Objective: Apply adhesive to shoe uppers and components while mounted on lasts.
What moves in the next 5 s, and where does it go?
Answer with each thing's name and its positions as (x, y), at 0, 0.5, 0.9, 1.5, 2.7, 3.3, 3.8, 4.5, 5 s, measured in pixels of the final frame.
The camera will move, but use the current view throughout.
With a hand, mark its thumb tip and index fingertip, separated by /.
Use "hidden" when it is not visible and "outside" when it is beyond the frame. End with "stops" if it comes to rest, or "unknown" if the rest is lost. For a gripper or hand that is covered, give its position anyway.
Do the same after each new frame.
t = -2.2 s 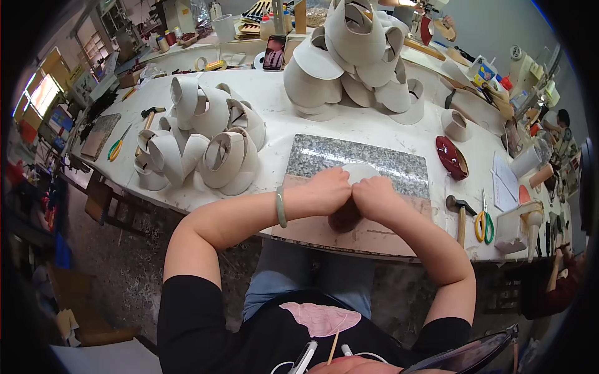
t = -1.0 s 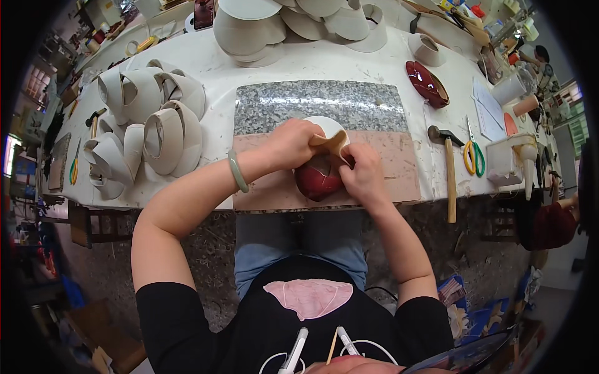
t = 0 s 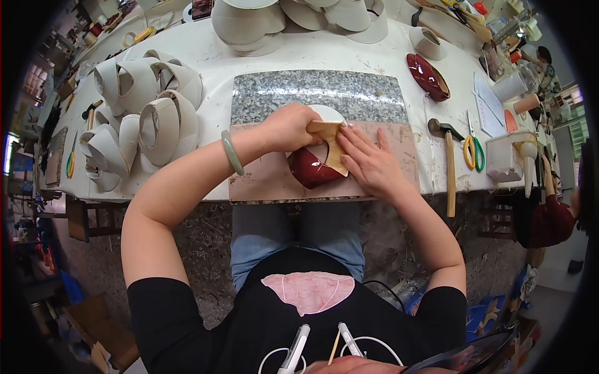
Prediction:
red patent shoe upper with tan lining: (317, 154) (316, 157) (313, 157) (316, 156) (295, 164) (292, 170) (277, 169) (294, 160) (342, 134)
wooden-handled hammer: (449, 161) (449, 161) (449, 161) (449, 161) (449, 161) (449, 161) (449, 161) (449, 161) (436, 121)
left hand: (317, 141)/(315, 133) (312, 140)/(309, 133) (318, 138)/(302, 131) (306, 155)/(297, 133) (281, 153)/(276, 138) (270, 147)/(265, 138) (261, 144)/(258, 139) (266, 138)/(260, 128) (327, 112)/(323, 107)
right hand: (344, 162)/(342, 136) (332, 144)/(336, 138) (332, 143)/(336, 126) (342, 146)/(334, 120) (317, 135)/(313, 125) (301, 172)/(288, 154) (285, 172)/(272, 154) (356, 142)/(359, 116) (418, 124)/(425, 109)

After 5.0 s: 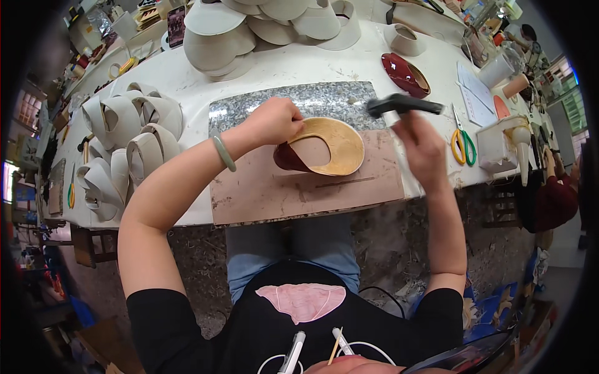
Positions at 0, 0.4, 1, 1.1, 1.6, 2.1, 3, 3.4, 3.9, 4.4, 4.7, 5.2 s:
red patent shoe upper with tan lining: (320, 148) (319, 154) (288, 148) (276, 149) (214, 173) (199, 189) (313, 116) (361, 122) (401, 69) (391, 64) (395, 70) (395, 70)
wooden-handled hammer: (412, 123) (370, 168) (327, 174) (326, 174) (295, 178) (264, 192) (438, 145) (444, 148) stops
red patent shoe upper with tan lining: (95, 119) (95, 119) (95, 119) (95, 119) (95, 119) (95, 119) (95, 119) (95, 119) (95, 119) (108, 113) (86, 105) (251, 92)
left hand: (302, 128)/(299, 123) (307, 130)/(307, 126) (265, 167)/(264, 158) (258, 180)/(254, 172) (247, 199)/(241, 189) (219, 203)/(205, 194) (261, 102)/(268, 95) (312, 105)/(318, 98) (203, 158)/(201, 138) (102, 109)/(94, 108) (80, 102)/(79, 96) (220, 79)/(229, 57)
right hand: (395, 129)/(401, 112) (354, 167)/(353, 147) (307, 178)/(298, 157) (302, 175)/(291, 150) (280, 183)/(268, 157) (254, 199)/(241, 177) (440, 119)/(432, 122) (381, 154)/(373, 134) (415, 89)/(420, 71) (390, 87)/(395, 65) (358, 125)/(359, 106) (280, 84)/(266, 92)

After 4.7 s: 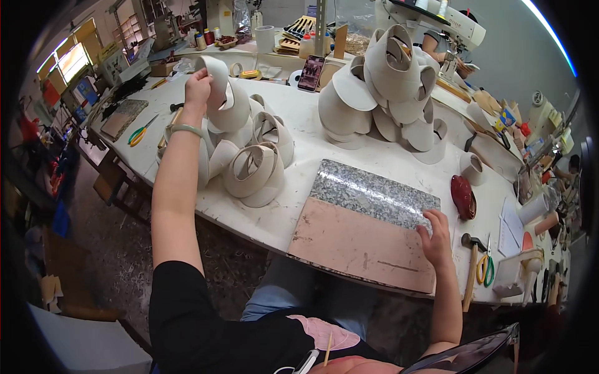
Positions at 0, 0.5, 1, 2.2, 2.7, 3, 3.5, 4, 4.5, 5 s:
red patent shoe upper with tan lining: (213, 82) (375, 175) (420, 218) (398, 212) (388, 202) (389, 204) (387, 198) (376, 227) (375, 221) (372, 219)
left hand: (211, 75)/(211, 69) (368, 156)/(374, 142) (228, 112)/(225, 97) (392, 187)/(382, 194) (373, 178)/(384, 182) (377, 204)/(381, 196) (377, 208)/(382, 202) (360, 245)/(371, 223) (346, 235)/(347, 232) (354, 237)/(346, 229)
right hand: (420, 228)/(427, 215) (398, 180)/(382, 179) (413, 228)/(409, 223) (394, 210)/(388, 214) (395, 205)/(398, 195) (405, 204)/(407, 194) (400, 183)/(408, 166) (385, 244)/(379, 241) (374, 244)/(377, 238) (366, 246)/(373, 236)

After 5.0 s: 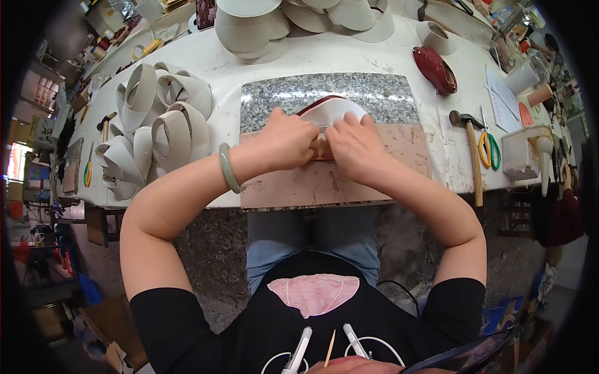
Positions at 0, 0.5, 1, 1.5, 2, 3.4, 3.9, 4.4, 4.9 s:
red patent shoe upper with tan lining: (327, 126) (321, 123) (318, 142) (333, 110) (323, 110) (295, 115) (275, 120) (267, 131) (263, 131)
left hand: (312, 156)/(300, 150) (304, 154)/(299, 147) (310, 150)/(321, 141) (307, 150)/(304, 148) (311, 150)/(310, 150) (286, 147)/(279, 144) (271, 153)/(267, 150) (261, 149)/(254, 149) (258, 148)/(255, 125)
right hand: (333, 160)/(336, 146) (331, 169)/(319, 159) (361, 174)/(355, 158) (346, 167)/(348, 166) (350, 163)/(331, 156) (320, 165)/(302, 153) (310, 172)/(304, 165) (306, 169)/(289, 157) (285, 176)/(281, 158)

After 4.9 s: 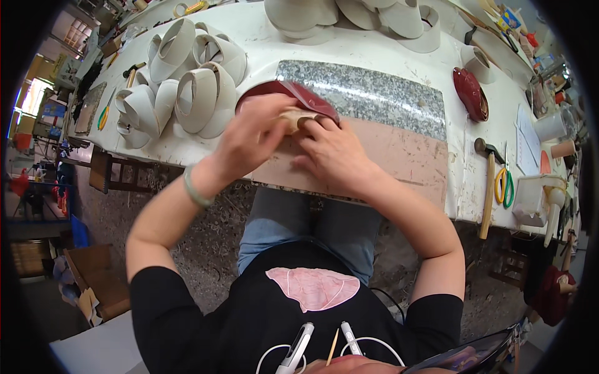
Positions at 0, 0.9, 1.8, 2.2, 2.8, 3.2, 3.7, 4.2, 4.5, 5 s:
red patent shoe upper with tan lining: (292, 108) (327, 137) (332, 149) (332, 150) (333, 151) (334, 162) (332, 160) (344, 155) (336, 152) (335, 146)
left hand: (284, 123)/(288, 98) (321, 130)/(316, 117) (333, 135)/(330, 125) (340, 134)/(327, 127) (338, 135)/(324, 124) (337, 155)/(341, 143) (339, 142)/(330, 134) (342, 139)/(341, 131) (329, 144)/(333, 135) (328, 130)/(320, 125)
right hand: (303, 158)/(303, 140) (344, 135)/(347, 131) (340, 148)/(360, 147) (348, 145)/(359, 148) (358, 173)/(345, 151) (347, 165)/(358, 146) (352, 151)/(364, 147) (358, 174)/(357, 156) (362, 143)/(356, 135) (343, 131)/(353, 126)

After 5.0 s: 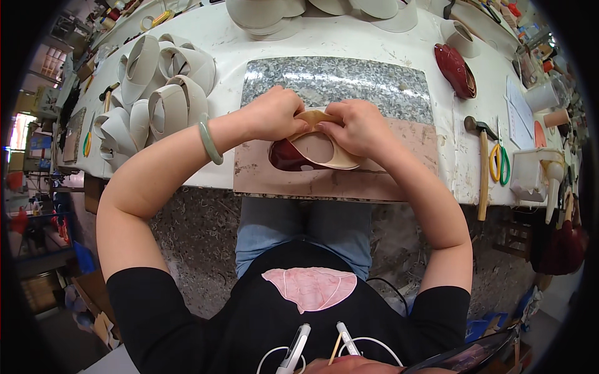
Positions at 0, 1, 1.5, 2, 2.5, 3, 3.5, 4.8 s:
wooden-handled hammer: (484, 159) (484, 159) (484, 159) (484, 159) (484, 153) (404, 142) (406, 170) (298, 160)
red patent shoe upper with tan lining: (314, 144) (312, 152) (295, 145) (300, 146) (325, 143) (345, 136) (360, 142) (233, 155)
left hand: (305, 128)/(297, 124) (292, 133)/(297, 119) (272, 134)/(271, 124) (278, 119)/(277, 104) (318, 121)/(312, 114) (345, 104)/(345, 102) (350, 112)/(357, 106) (235, 175)/(223, 160)
right hand: (321, 127)/(332, 121) (319, 153)/(306, 137) (303, 152)/(296, 133) (308, 158)/(285, 132) (478, 154)/(491, 147) (397, 147)/(387, 114) (403, 176)/(389, 147) (318, 171)/(278, 143)

